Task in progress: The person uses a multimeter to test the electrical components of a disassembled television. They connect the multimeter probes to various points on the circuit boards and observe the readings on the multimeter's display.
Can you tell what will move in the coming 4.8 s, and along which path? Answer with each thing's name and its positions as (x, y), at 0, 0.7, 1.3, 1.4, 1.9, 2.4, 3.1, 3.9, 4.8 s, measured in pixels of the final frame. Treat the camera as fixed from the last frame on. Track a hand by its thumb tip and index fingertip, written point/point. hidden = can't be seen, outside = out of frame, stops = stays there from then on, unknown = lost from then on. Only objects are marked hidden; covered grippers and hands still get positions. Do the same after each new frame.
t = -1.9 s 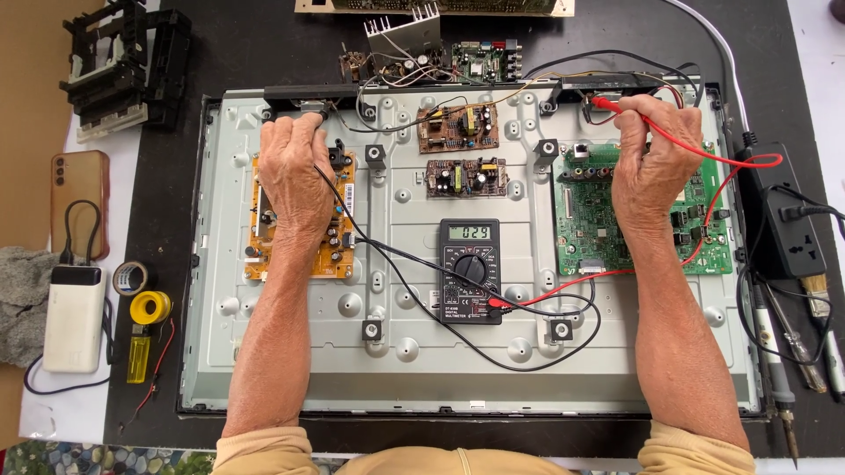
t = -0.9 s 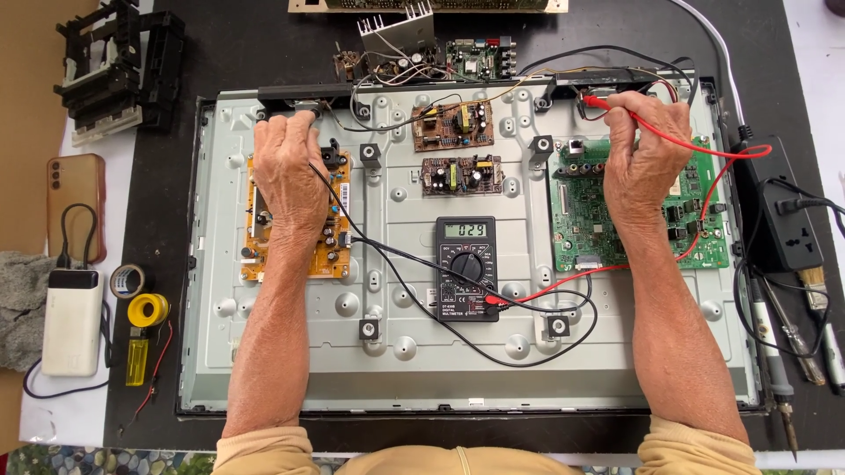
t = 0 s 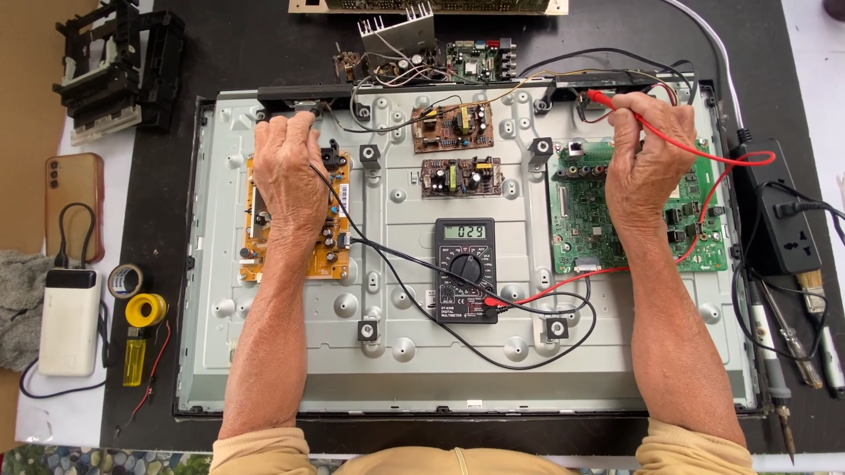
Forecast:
right hand: (626, 105)/(615, 100) (624, 103)/(616, 97) (619, 110)/(604, 109) stops

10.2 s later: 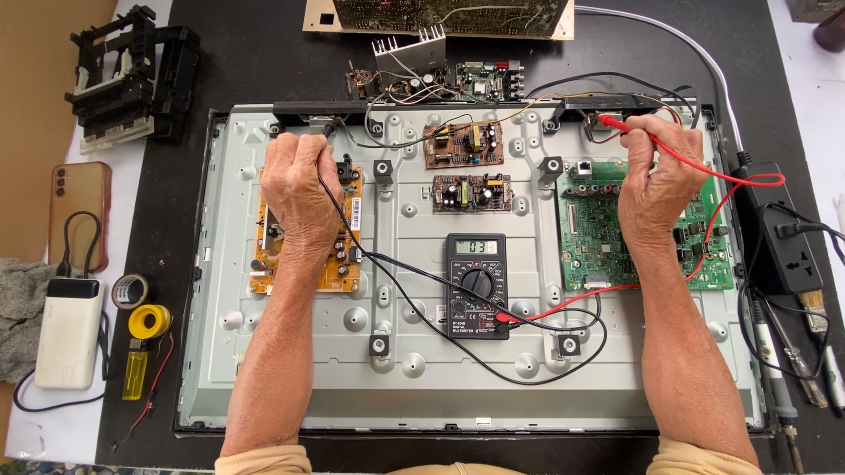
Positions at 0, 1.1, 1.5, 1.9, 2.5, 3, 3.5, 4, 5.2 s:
right hand: (642, 129)/(628, 121) (632, 129)/(617, 125) (622, 131)/(609, 129) (629, 130)/(615, 127) (630, 129)/(614, 128) (635, 126)/(619, 123) (639, 126)/(626, 123) (643, 125)/(633, 117) (635, 129)/(623, 124)

